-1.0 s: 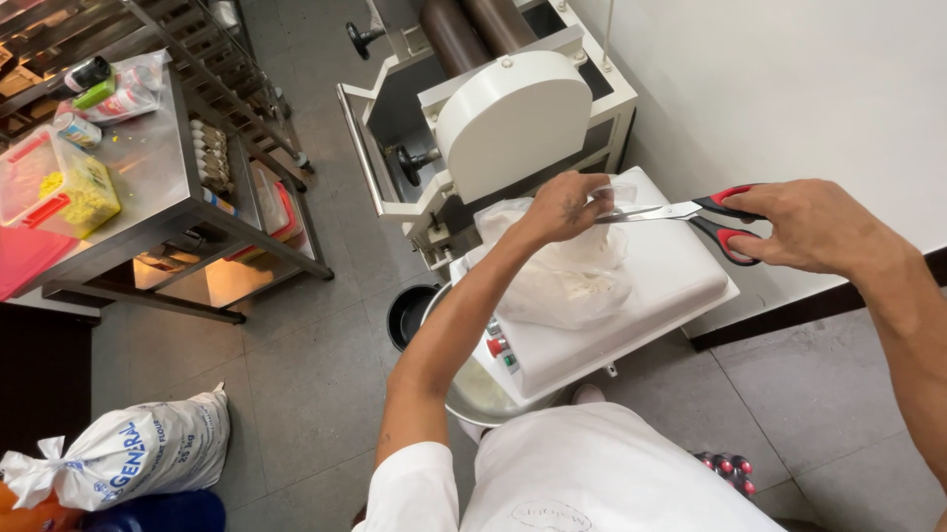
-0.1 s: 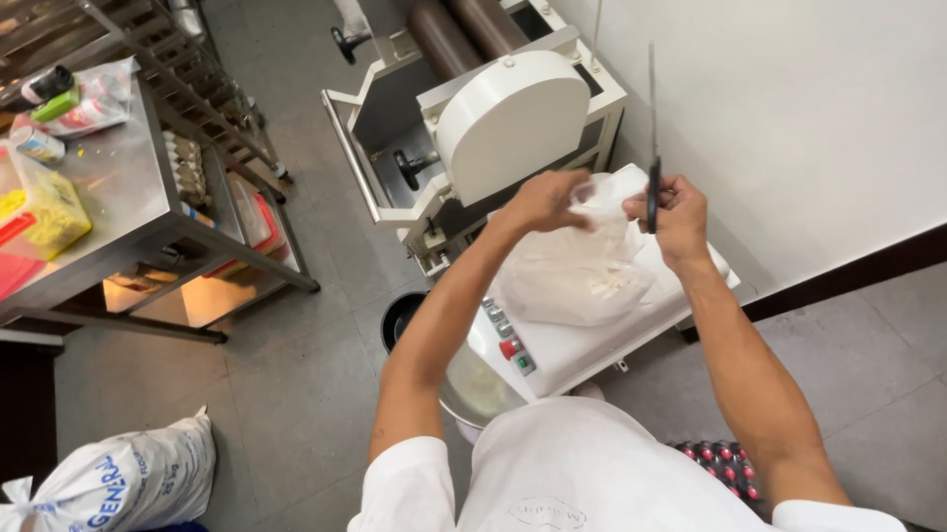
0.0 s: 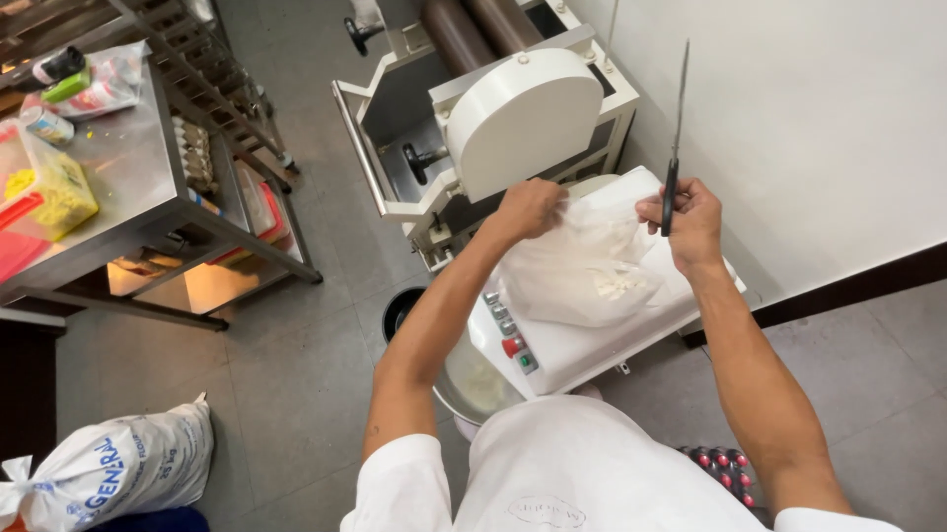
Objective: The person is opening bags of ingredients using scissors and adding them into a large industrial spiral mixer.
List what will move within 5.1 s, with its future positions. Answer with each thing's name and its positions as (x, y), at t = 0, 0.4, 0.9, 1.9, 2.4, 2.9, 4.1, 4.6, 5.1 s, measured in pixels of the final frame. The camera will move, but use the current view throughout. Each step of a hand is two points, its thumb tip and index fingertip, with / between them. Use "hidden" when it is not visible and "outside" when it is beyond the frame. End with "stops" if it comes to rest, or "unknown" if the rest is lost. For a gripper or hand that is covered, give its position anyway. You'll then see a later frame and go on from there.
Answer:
red and black scissors: (675, 160) (677, 160) (667, 162) (816, 229) (736, 236) (694, 228) (624, 186) hidden hidden
strip of clear plastic: hidden hidden hidden hidden hidden hidden (459, 217) outside hidden
left hand: (565, 225)/(566, 206) (557, 223)/(559, 210) (563, 209)/(559, 206) (612, 221)/(611, 193) (609, 201)/(600, 209) (609, 208)/(606, 214) (451, 231)/(458, 224) outside outside
right hand: (636, 207)/(664, 190) (644, 205)/(670, 190) (644, 200)/(669, 184) (821, 285)/(839, 228) (782, 275)/(777, 236) (732, 260)/(731, 229) (662, 209)/(647, 179) unknown

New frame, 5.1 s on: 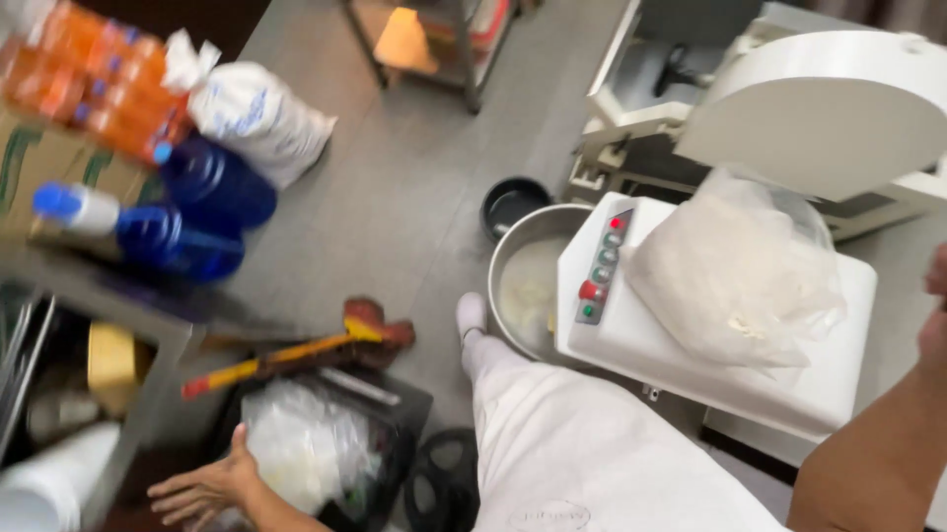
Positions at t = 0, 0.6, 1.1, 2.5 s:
red and black scissors: hidden (860, 238) (783, 158) outside
clear plastic bag of white ingredients: (735, 272) (726, 259) (713, 261) hidden
left hand: (250, 392)/(158, 452) (730, 181)/(730, 188) (719, 175)/(716, 181) (373, 50)/(383, 56)
right hand: (852, 264)/(890, 245) (793, 259)/(831, 274) (741, 200)/(777, 185) outside

